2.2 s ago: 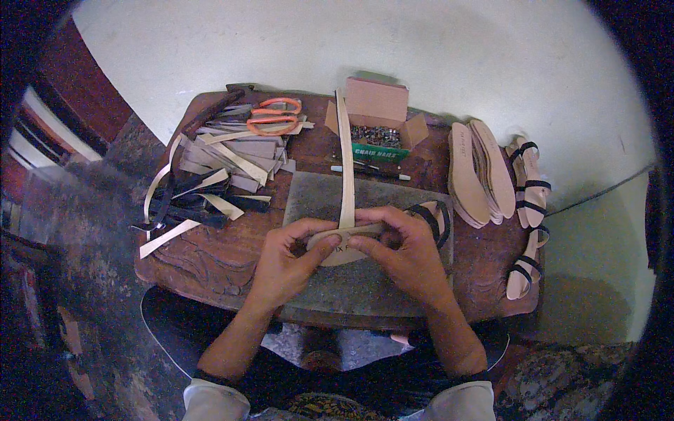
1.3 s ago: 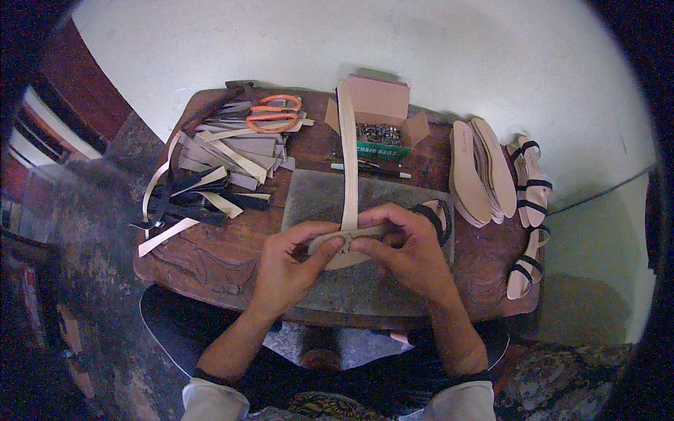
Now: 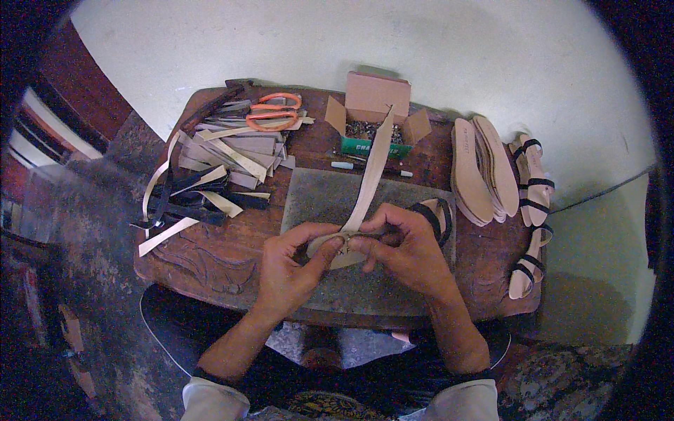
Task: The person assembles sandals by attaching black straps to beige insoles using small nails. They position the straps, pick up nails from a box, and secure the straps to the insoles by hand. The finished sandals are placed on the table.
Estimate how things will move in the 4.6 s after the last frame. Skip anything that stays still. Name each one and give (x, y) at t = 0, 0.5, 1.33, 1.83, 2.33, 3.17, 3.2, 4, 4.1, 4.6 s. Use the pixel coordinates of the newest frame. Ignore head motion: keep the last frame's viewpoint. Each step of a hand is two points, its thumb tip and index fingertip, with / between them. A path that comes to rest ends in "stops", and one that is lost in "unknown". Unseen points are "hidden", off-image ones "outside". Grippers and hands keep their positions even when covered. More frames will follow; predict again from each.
beige sandal with black straps: (360, 237) (357, 240) (353, 243) (352, 245) (349, 249) (354, 239) (354, 239) (353, 239) (350, 241) (370, 247)
black strap with beige backing: (374, 171) (378, 175) (370, 173) (377, 177) (382, 189) (348, 161) (347, 161) (335, 160) (339, 160) (338, 165)
right hand: (357, 245)/(364, 236) (355, 244)/(363, 237) (358, 242)/(365, 237) (357, 242)/(362, 237) (349, 247)/(360, 240) (363, 236)/(357, 222) (363, 236)/(358, 222) (355, 239)/(351, 220) (353, 239)/(349, 219) (341, 193)/(338, 178)

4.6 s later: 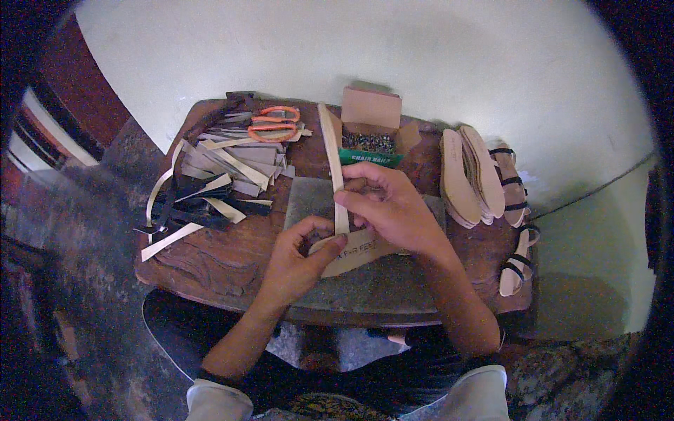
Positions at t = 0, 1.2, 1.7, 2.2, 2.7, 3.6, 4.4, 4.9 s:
beige sandal with black straps: (366, 248) (343, 238) (353, 173) (342, 187) (334, 182) (343, 194) (306, 225) (314, 225)
black strap with beige backing: (336, 174) (362, 225) (339, 249) (365, 246) (365, 256) (388, 268) (376, 275) (378, 275)
left hand: (343, 241)/(339, 235) (324, 229)/(322, 214) (317, 228)/(308, 195) (341, 253)/(328, 222) (341, 256)/(326, 225) (360, 273)/(352, 238) (358, 261)/(356, 248) (359, 259)/(354, 246)
right hand: (339, 198)/(337, 186) (364, 230)/(353, 203) (388, 272)/(384, 256) (406, 248)/(409, 221) (388, 248)/(385, 226) (387, 251)/(386, 237) (374, 257)/(374, 251) (374, 255)/(373, 252)

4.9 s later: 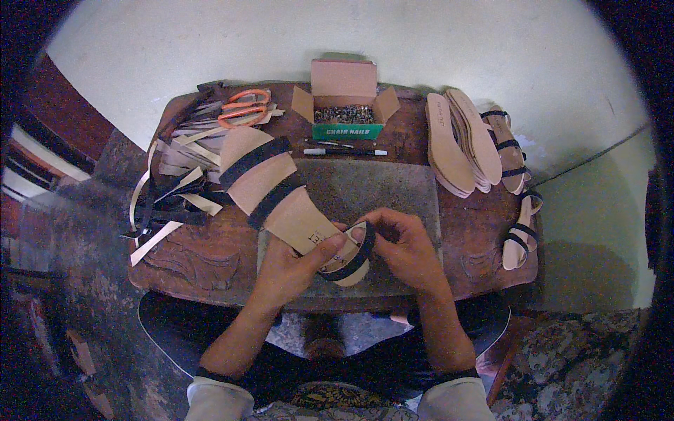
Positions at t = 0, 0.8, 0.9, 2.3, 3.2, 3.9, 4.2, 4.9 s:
beige sandal with black straps: (289, 208) (267, 209) (267, 209) (281, 215) (258, 205) (267, 206) (264, 204) (262, 203)
black strap with beige backing: (362, 256) (348, 251) (350, 249) (357, 243) (329, 226) (334, 225) stops
left hand: (339, 240)/(334, 226) (326, 230)/(322, 223) (326, 229)/(323, 223) (334, 234)/(334, 226) (308, 216)/(295, 205) (313, 218)/(304, 208) (311, 216)/(301, 206) (313, 216)/(297, 201)
right hand: (356, 235)/(357, 231) (356, 244)/(350, 222) (353, 242)/(349, 218) (360, 233)/(360, 209) (381, 196)/(378, 181) (339, 118)/(340, 112) (341, 117)/(347, 110) (367, 142)/(372, 147)

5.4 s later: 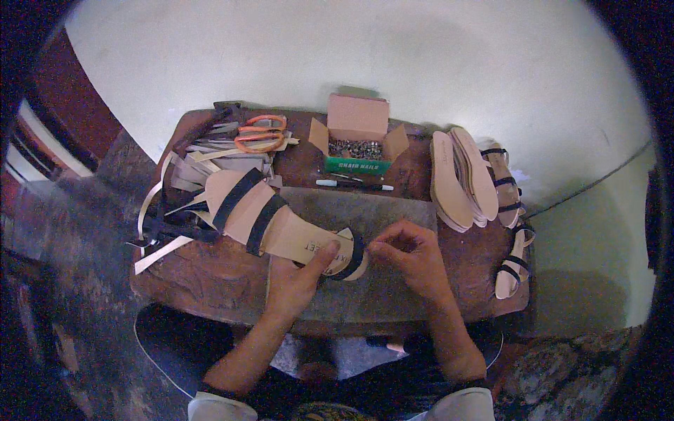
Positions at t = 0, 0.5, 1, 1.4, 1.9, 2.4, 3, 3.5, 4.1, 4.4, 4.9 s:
small metal nail: (368, 247) (365, 238) hidden hidden hidden hidden hidden hidden (350, 232) (349, 238) (348, 242)
left hand: (333, 246)/(323, 232) (334, 245)/(328, 236) (335, 245)/(329, 236) (335, 244)/(329, 235) (334, 244)/(326, 236) (336, 246)/(328, 238) (333, 245)/(327, 237) (334, 246)/(327, 237) (336, 249)/(329, 237) (337, 250)/(330, 239) (336, 253)/(330, 244)
right hand: (373, 249)/(376, 243) (365, 247)/(364, 237) (351, 255)/(352, 242) (351, 251)/(353, 244) (350, 251)/(353, 241) (356, 254)/(354, 227) (355, 255)/(357, 238) (356, 253)/(355, 233) (355, 254)/(351, 238) (353, 254)/(352, 245) (352, 255)/(351, 250)

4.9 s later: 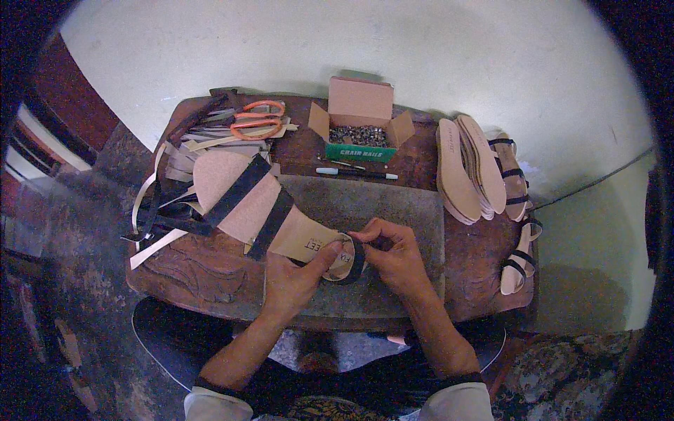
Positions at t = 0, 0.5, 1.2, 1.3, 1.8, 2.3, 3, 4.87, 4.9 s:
beige sandal with black straps: (280, 221) (280, 223) (286, 219) (286, 219) (283, 215) (329, 215) (466, 273) (513, 248) (513, 248)
black strap with beige backing: (358, 262) (360, 261) (363, 256) (361, 257) (355, 257) (419, 229) (519, 270) hidden hidden
left hand: (337, 246)/(331, 237) (337, 248)/(334, 244) (339, 244)/(335, 237) (339, 244)/(335, 237) (332, 237)/(324, 227) (350, 262)/(340, 231) (403, 268)/(402, 260) (438, 205)/(433, 204) (442, 195)/(437, 194)
right hand: (353, 248)/(353, 242) (354, 246)/(353, 241) (349, 242)/(352, 235) (349, 244)/(354, 236) (359, 250)/(358, 228) (424, 216)/(419, 207) (524, 262)/(526, 244) (480, 184)/(499, 175) (479, 185)/(498, 176)

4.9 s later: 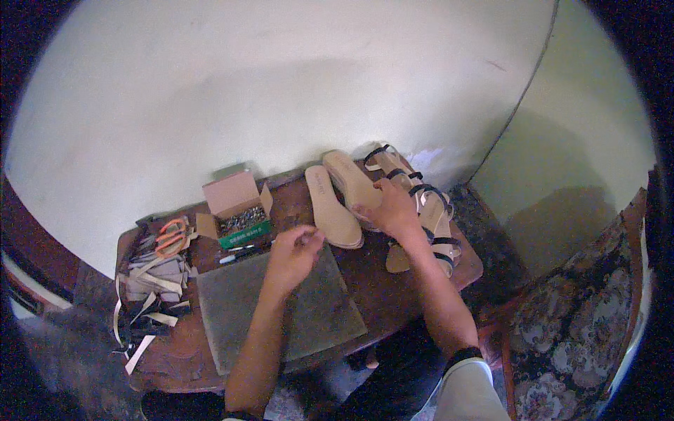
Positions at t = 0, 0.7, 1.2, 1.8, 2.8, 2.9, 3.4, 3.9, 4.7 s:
beige insole: (353, 181) (356, 185) (372, 169) (263, 320) (263, 328) stops
black strap: hidden hidden hidden hidden (154, 326) (155, 327) (175, 335) (212, 347) (223, 288)
left hand: (321, 237)/(321, 238) (346, 188)/(342, 189) (316, 202)/(318, 206) (215, 329)/(212, 325) (167, 339)/(170, 337) (169, 339)/(172, 337) (158, 331)/(167, 336) (178, 330)/(184, 332) (174, 255)/(179, 254)
right hand: (361, 208)/(381, 188) (371, 199)/(385, 185) (394, 181)/(396, 173) (300, 322)/(283, 287) (169, 330)/(162, 319) (172, 328)/(163, 318) (190, 334)/(188, 331) (243, 355)/(238, 346) (280, 341)/(283, 341)

